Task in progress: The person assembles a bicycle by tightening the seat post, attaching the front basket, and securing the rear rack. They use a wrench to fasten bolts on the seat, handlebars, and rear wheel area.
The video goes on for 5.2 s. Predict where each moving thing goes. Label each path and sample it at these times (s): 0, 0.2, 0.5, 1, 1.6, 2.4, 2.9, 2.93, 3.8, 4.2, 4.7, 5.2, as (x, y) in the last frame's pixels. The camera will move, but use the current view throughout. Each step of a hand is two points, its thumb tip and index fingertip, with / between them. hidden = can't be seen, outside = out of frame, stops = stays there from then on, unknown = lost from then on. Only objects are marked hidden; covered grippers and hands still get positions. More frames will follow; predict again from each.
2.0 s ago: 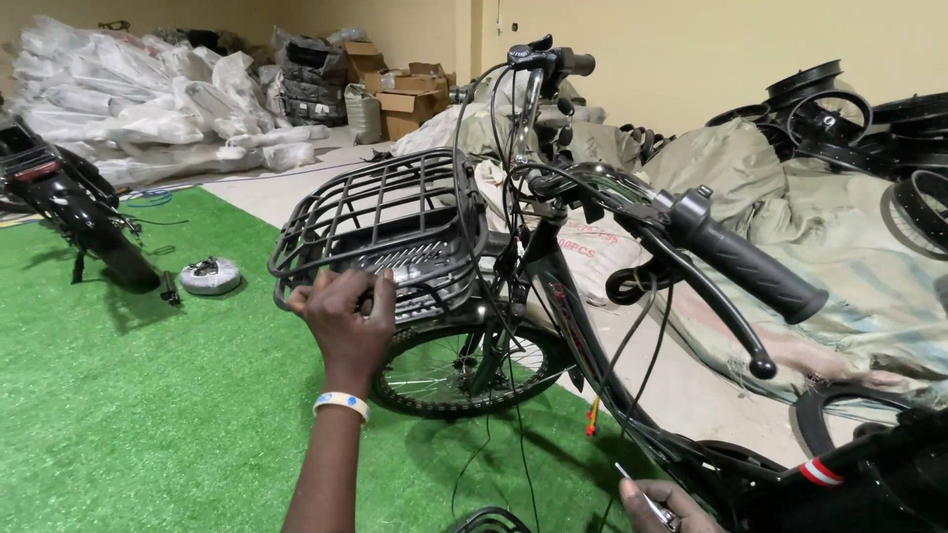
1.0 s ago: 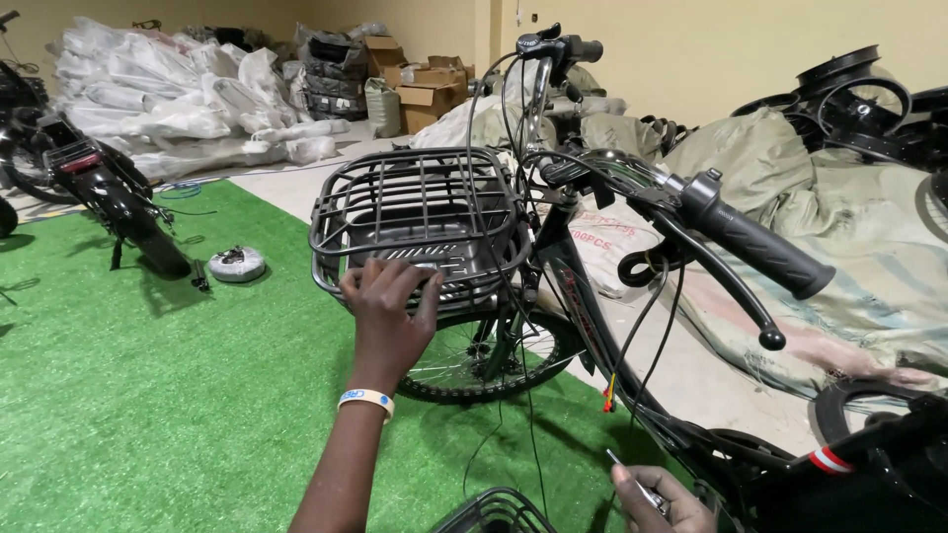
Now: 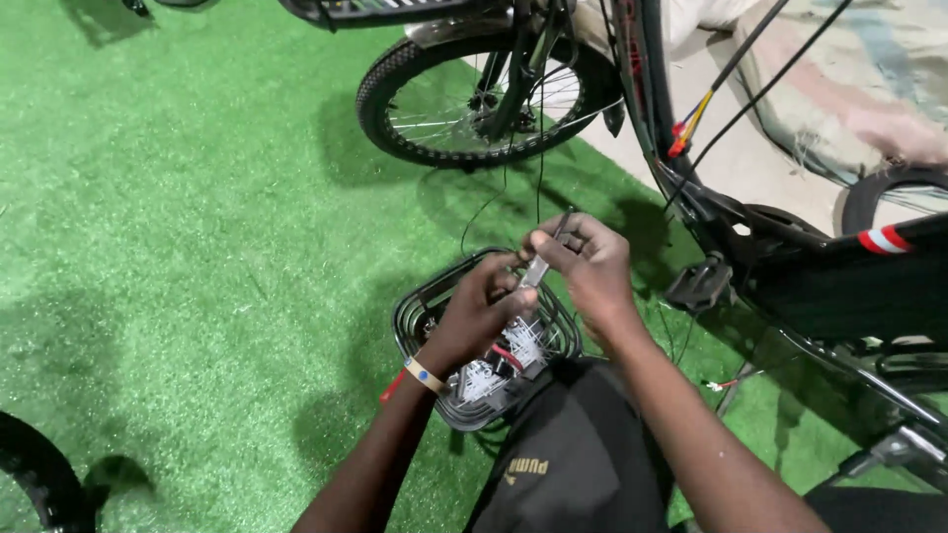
black wire basket of tools: (486, 341) (486, 341) (486, 341) (484, 349) (493, 345) (483, 341) (485, 341) (485, 341) (489, 345) (487, 344) (488, 338) (611, 455)
metal socket wrench: (539, 264) (500, 275) (480, 307) (498, 314) hidden hidden hidden hidden hidden hidden hidden hidden
left hand: (531, 298)/(522, 263) (490, 294)/(491, 273) (471, 320)/(469, 303) (434, 366)/(432, 346) (435, 371)/(434, 356) (411, 344)/(408, 341) (404, 331)/(407, 327) (404, 332)/(407, 327) (409, 333)/(412, 328) (413, 338)/(411, 332) (425, 373)/(412, 366) (506, 405)/(514, 394)
right hand: (536, 236)/(544, 232) (519, 245)/(523, 251) (493, 275)/(496, 277) (503, 294)/(500, 294) (496, 330)/(504, 321) (483, 368)/(494, 355) (480, 372)/(493, 355) (480, 372)/(493, 354) (470, 382)/(493, 355) (476, 358)/(498, 322) (534, 334)/(551, 315) (688, 426)/(705, 455)

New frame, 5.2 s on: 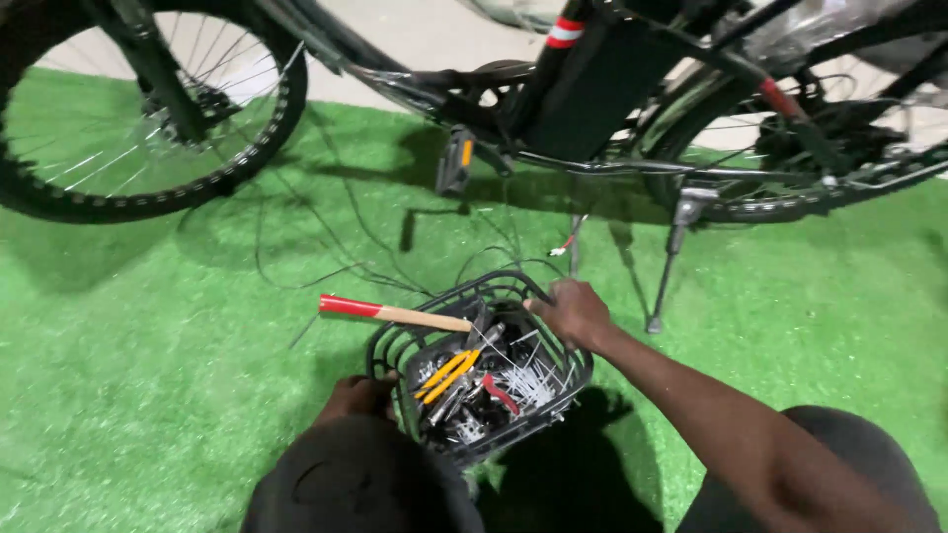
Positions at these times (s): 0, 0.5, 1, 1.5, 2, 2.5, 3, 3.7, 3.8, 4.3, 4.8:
black wire basket of tools: (478, 370) (638, 350) (763, 343) (757, 342) (757, 349) (732, 350) stops
metal socket wrench: hidden hidden hidden hidden hidden (893, 338) outside outside outside outside outside
left hand: (374, 394)/(379, 378) (568, 358)/(570, 357) (705, 327)/(702, 328) (727, 320)/(712, 317) (721, 321)/(695, 290) (755, 345)/(755, 317) outside outside outside outside outside
right hand: (526, 299)/(551, 313) (752, 304)/(762, 316) (906, 326)/(912, 340) (869, 348)/(921, 337) (860, 359)/(939, 329) (905, 324)/(903, 325) outside outside outside outside outside

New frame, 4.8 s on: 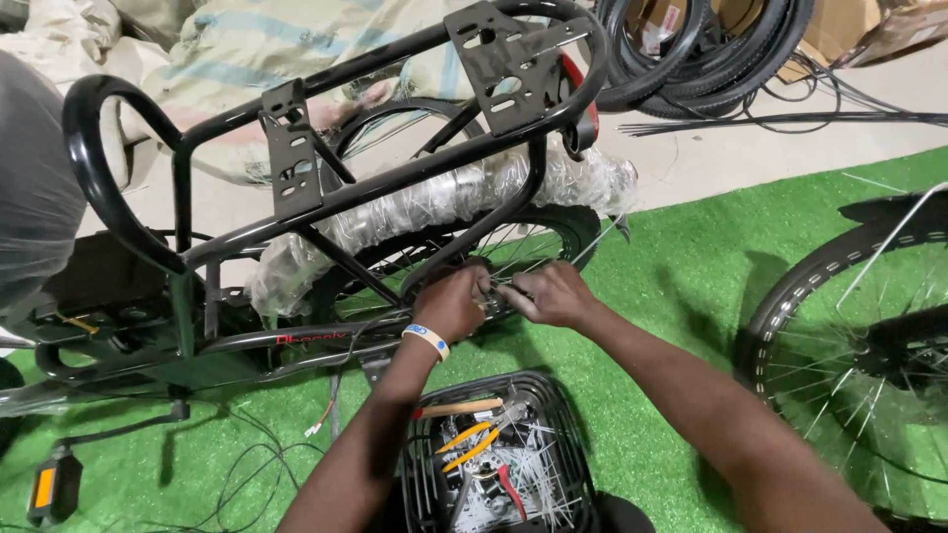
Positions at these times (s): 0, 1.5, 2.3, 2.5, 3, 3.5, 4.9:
black wire basket of tools: (496, 462) (496, 462) (496, 462) (496, 462) (496, 462) (498, 461) outside
metal socket wrench: (511, 293) (532, 297) (555, 302) (526, 337) (556, 509) (484, 486) hidden
left hand: (481, 311)/(486, 294) (483, 315)/(486, 300) (487, 311)/(488, 299) (492, 315)/(491, 295) (388, 454)/(384, 412) (447, 513)/(415, 483) outside
right hand: (504, 292)/(530, 298) (524, 307)/(539, 296) (528, 313)/(540, 306) (499, 317)/(497, 304) (564, 433)/(553, 439) (525, 471)/(576, 428) outside

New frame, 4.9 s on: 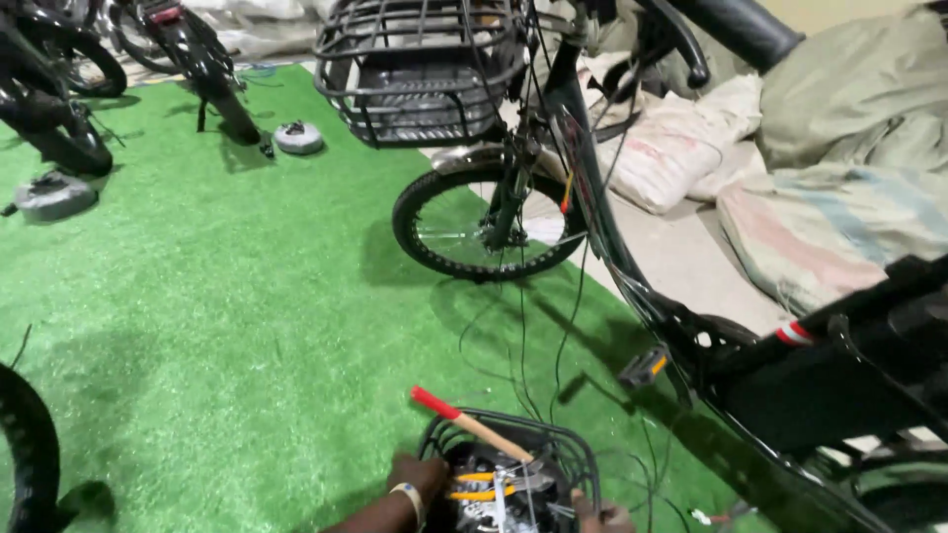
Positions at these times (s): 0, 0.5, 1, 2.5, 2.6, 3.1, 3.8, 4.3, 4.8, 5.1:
black bicycle with front basket: (667, 326) (667, 326) (667, 326) (670, 309) (661, 298) (697, 276) stops
black wire basket of tools: (507, 481) (441, 398) stops
thin black brake cable: (615, 163) (615, 163) hidden outside outside outside outside outside (580, 57) (690, 105)

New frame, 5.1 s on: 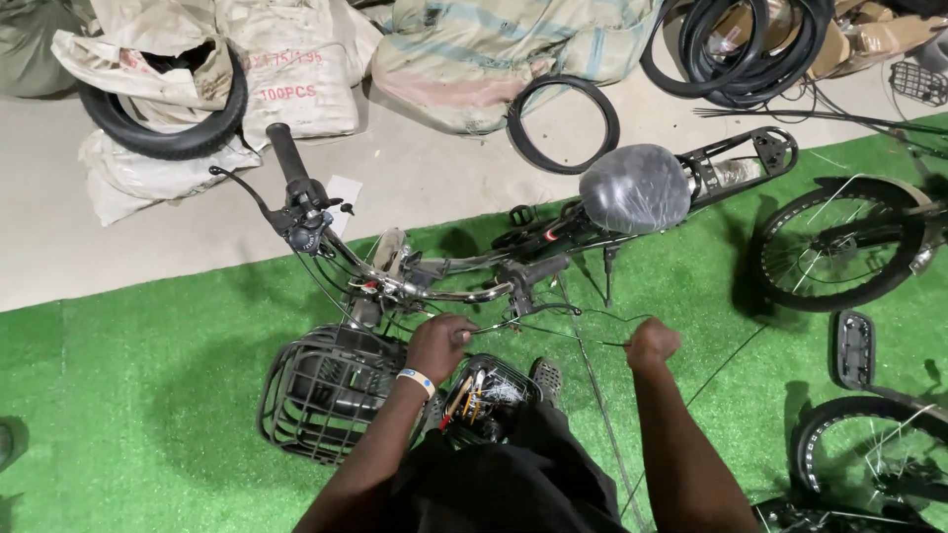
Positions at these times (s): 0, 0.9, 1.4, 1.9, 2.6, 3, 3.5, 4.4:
thin black brake cable: (555, 311) (504, 348) (484, 347) (451, 352) (429, 340) (422, 354) (372, 338) (342, 313)
left hand: (467, 337)/(477, 333) (486, 365)/(497, 356) (470, 356)/(477, 357) (422, 360)/(433, 357) (391, 350)/(403, 348) (400, 355)/(409, 350) (355, 377)/(352, 357) (297, 324)/(290, 321)
right hand: (632, 349)/(641, 351) (531, 313)/(528, 312) (502, 334)/(514, 331) (473, 340)/(470, 337) (469, 326)/(459, 327) (443, 354)/(436, 348) (417, 340)/(407, 328) (394, 309)/(395, 307)

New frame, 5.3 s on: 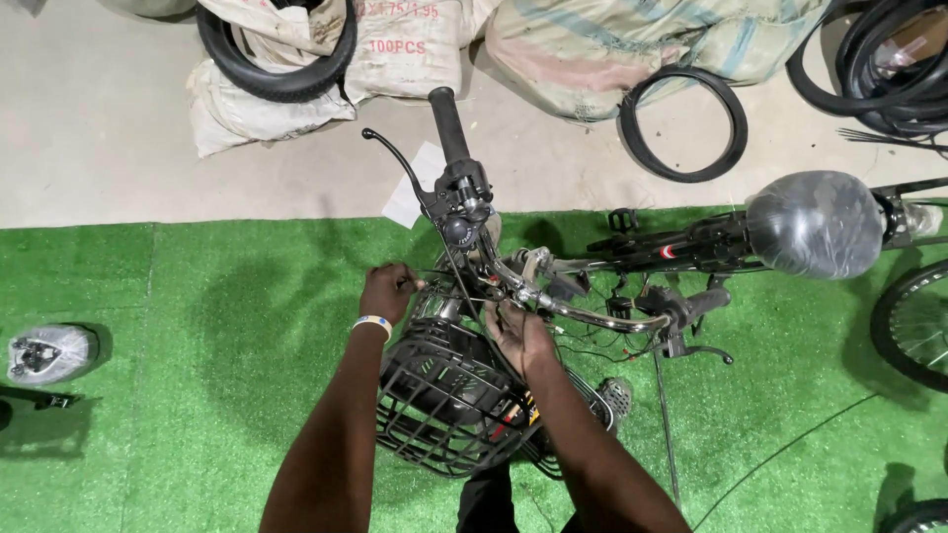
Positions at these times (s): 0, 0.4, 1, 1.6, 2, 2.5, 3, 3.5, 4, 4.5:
thin black brake cable: (452, 293) (458, 282) (491, 301) (517, 301) (512, 317) (523, 318) (532, 329) (523, 306) (519, 312) (520, 316)
left hand: (418, 284)/(414, 285) (432, 273)/(422, 278) (459, 282)/(455, 279) (483, 292)/(479, 286) (483, 304)/(482, 299) (482, 261)/(489, 270) (502, 279)/(506, 278) (495, 267)/(494, 270) (498, 281)/(494, 271) (479, 289)/(488, 280)
right hand: (507, 308)/(507, 306) (522, 314)/(525, 308) (546, 316)/(543, 324) (556, 317)/(561, 308) (541, 340)/(536, 326) (557, 333)/(543, 335) (574, 358)/(553, 349) (534, 308)/(546, 336) (547, 319)/(537, 323) (561, 319)/(550, 318)

